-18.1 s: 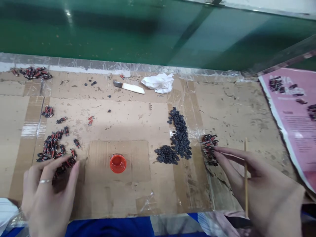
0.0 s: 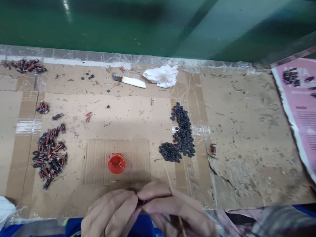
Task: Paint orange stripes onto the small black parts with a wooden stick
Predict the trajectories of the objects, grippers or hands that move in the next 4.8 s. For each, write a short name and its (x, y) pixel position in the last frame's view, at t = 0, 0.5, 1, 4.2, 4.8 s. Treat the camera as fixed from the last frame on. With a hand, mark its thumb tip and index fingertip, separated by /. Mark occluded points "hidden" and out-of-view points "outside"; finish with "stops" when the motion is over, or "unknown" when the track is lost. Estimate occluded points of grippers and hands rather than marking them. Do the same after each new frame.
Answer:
thin wooden stick: hidden (273, 203) (185, 190) (186, 200) (181, 214)
small black and red figurine: hidden (59, 158) (79, 187) (138, 205) (133, 201)
tiny black round part: hidden hidden hidden (152, 189) (145, 190)

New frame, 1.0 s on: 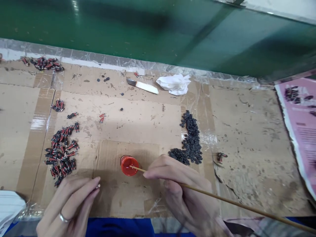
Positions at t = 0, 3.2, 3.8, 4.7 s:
thin wooden stick: (217, 197) (204, 206) (196, 220) (205, 211)
small black and red figurine: (97, 186) (154, 209) (150, 205) (151, 208)
tiny black round part: hidden (168, 193) (158, 194) (167, 192)
left hand: (97, 194)/(100, 182) (161, 210)/(160, 205) (154, 208)/(153, 205) (157, 212)/(156, 208)
right hand: (168, 182)/(145, 180) (168, 194)/(174, 195) (167, 192)/(166, 190) (170, 196)/(173, 198)

